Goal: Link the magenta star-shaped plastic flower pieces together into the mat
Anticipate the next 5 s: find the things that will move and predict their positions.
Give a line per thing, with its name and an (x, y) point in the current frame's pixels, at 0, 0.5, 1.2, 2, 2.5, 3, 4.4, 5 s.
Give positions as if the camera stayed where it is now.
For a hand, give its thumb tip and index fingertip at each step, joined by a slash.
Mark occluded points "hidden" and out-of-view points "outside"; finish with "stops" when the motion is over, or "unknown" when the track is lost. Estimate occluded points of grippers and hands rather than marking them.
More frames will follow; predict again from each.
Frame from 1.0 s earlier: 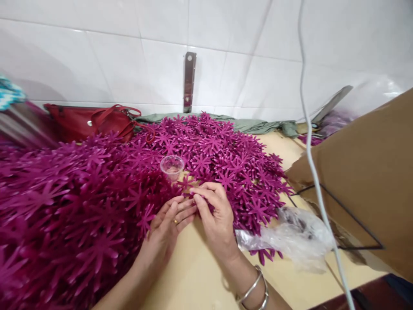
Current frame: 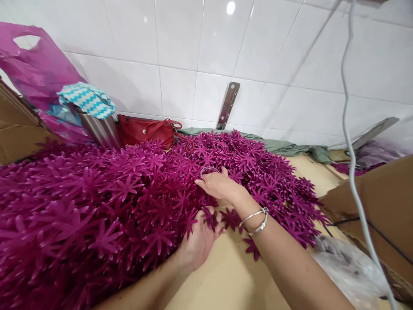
magenta star-shaped flower piece: (210, 218) (208, 216) (208, 215) (208, 220) (203, 215) (222, 208) (220, 203) (218, 207)
left hand: (210, 206)/(211, 213) (206, 207)/(210, 213) (208, 206)/(210, 212) (207, 208)/(212, 214) (205, 205)/(211, 208) (222, 211)/(216, 200) (220, 210)/(220, 201) (221, 209)/(219, 207)
right hand: (196, 180)/(202, 184) (202, 176)/(207, 180) (199, 181)/(209, 188) (212, 215)/(203, 216) (213, 222)/(207, 219) (223, 209)/(223, 206) (221, 209)/(222, 200) (222, 208)/(218, 208)

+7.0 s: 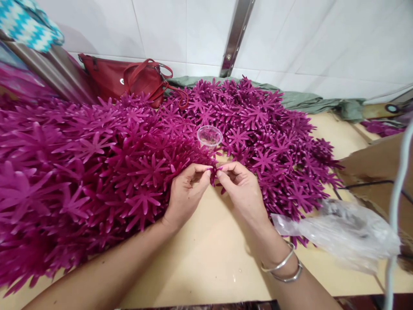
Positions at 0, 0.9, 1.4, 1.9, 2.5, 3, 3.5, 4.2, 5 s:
magenta star-shaped flower piece: (214, 172) (205, 167) (206, 166) (211, 170) (214, 172) (204, 165) (210, 170) (214, 171) (205, 163)
left hand: (210, 173)/(213, 172) (193, 160)/(196, 164) (193, 161)/(196, 163) (210, 169)/(211, 173) (210, 170)/(211, 173) (192, 160)/(191, 165) (206, 166)/(206, 170) (209, 168)/(211, 171) (197, 161)/(195, 166)
right hand: (217, 172)/(220, 173) (234, 161)/(242, 157) (226, 165)/(230, 159) (217, 172)/(216, 175) (217, 171)/(222, 176) (240, 159)/(246, 159) (218, 171)/(218, 165) (223, 169)/(223, 171) (236, 161)/(244, 154)

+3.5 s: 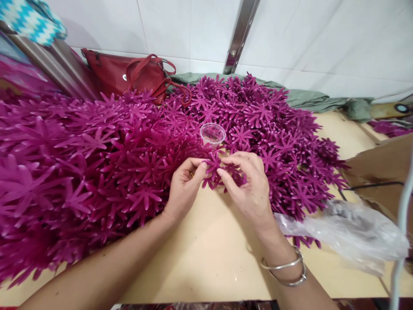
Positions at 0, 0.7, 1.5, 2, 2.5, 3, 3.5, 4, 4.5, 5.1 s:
magenta star-shaped flower piece: (212, 167) (217, 168) (207, 161) (208, 161) (207, 161) (207, 161) (202, 161) (207, 159) (214, 164) (211, 159)
magenta star-shaped flower piece: hidden hidden (232, 163) (224, 173) (226, 166) (232, 162) (224, 164) (230, 166) (224, 168) (230, 167)
left hand: (209, 163)/(208, 168) (211, 166)/(213, 169) (199, 158)/(197, 163) (199, 157)/(197, 163) (198, 158)/(197, 163) (197, 158)/(196, 161) (208, 161)/(197, 146) (199, 159)/(198, 163) (210, 166)/(210, 164) (210, 165)/(211, 164)
right hand: (220, 169)/(221, 163) (225, 167)/(225, 168) (239, 159)/(247, 152) (221, 168)/(225, 154) (230, 160)/(234, 172) (242, 154)/(238, 158) (227, 162)/(235, 167) (232, 159)/(233, 169) (222, 167)/(223, 169) (232, 162)/(231, 160)

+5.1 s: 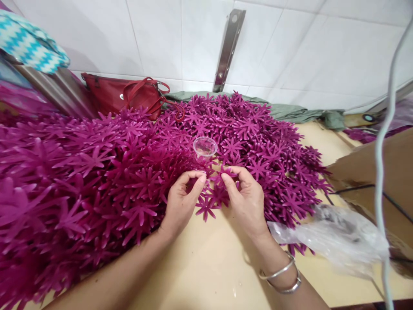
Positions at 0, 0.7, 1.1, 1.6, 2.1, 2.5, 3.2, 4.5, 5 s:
magenta star-shaped flower piece: (205, 171) (209, 176) (206, 171) (206, 176) (202, 173) (207, 176) (211, 179) (210, 181) (209, 182)
left hand: (204, 177)/(205, 176) (210, 183)/(212, 176) (203, 177)/(202, 176) (206, 179)/(204, 172) (201, 173)/(194, 162) (207, 179)/(201, 181) (211, 180)/(213, 181) (212, 184)/(210, 184) (211, 182)/(208, 186)
right hand: (225, 174)/(223, 171) (215, 177)/(223, 190) (229, 168)/(235, 187) (218, 175)/(221, 178) (220, 175)/(220, 175) (211, 182)/(215, 175) (217, 179)/(214, 181) (215, 182)/(211, 179) (213, 182)/(212, 182)

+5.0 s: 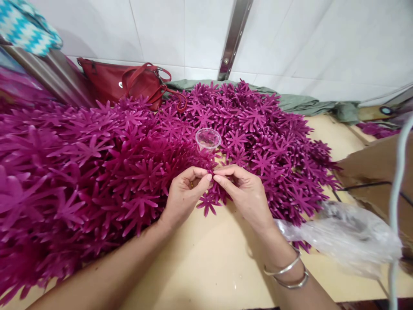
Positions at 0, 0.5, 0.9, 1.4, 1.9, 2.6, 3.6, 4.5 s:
magenta star-shaped flower piece: (212, 175) (211, 173) (210, 174) (209, 175) (212, 177) (206, 167) (211, 171) (206, 165)
left hand: (214, 175)/(210, 180) (210, 174)/(208, 176) (209, 175)/(206, 179) (208, 175)/(206, 179) (211, 175)/(208, 180) (198, 167)/(195, 171) (210, 172)/(199, 161) (203, 167)/(198, 162)
right hand: (216, 175)/(214, 175) (216, 174)/(215, 176) (216, 175)/(213, 176) (213, 177)/(212, 175) (219, 175)/(217, 177) (251, 153)/(239, 159) (217, 170)/(222, 177) (231, 164)/(220, 169)

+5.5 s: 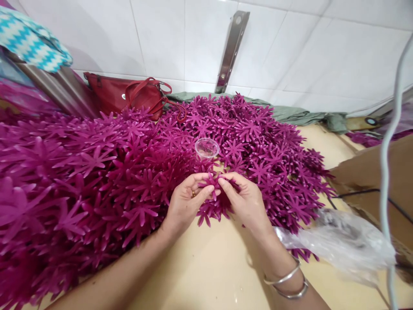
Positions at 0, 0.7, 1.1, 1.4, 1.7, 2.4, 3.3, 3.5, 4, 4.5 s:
magenta star-shaped flower piece: (212, 182) (203, 176) hidden hidden hidden hidden hidden hidden hidden hidden
left hand: (216, 186)/(212, 178) (218, 202)/(219, 218) (221, 198)/(219, 198) (206, 184)/(203, 173) (203, 178)/(200, 173) (204, 177)/(200, 180) (207, 178)/(201, 176) (209, 181)/(204, 178) (210, 182)/(207, 178) (209, 182)/(209, 177)
right hand: (219, 179)/(215, 181) (220, 178)/(212, 170) (209, 177)/(208, 177) (220, 174)/(224, 170) (208, 189)/(207, 169) (213, 177)/(215, 162) (211, 178)/(208, 173) (211, 180)/(206, 178) stops

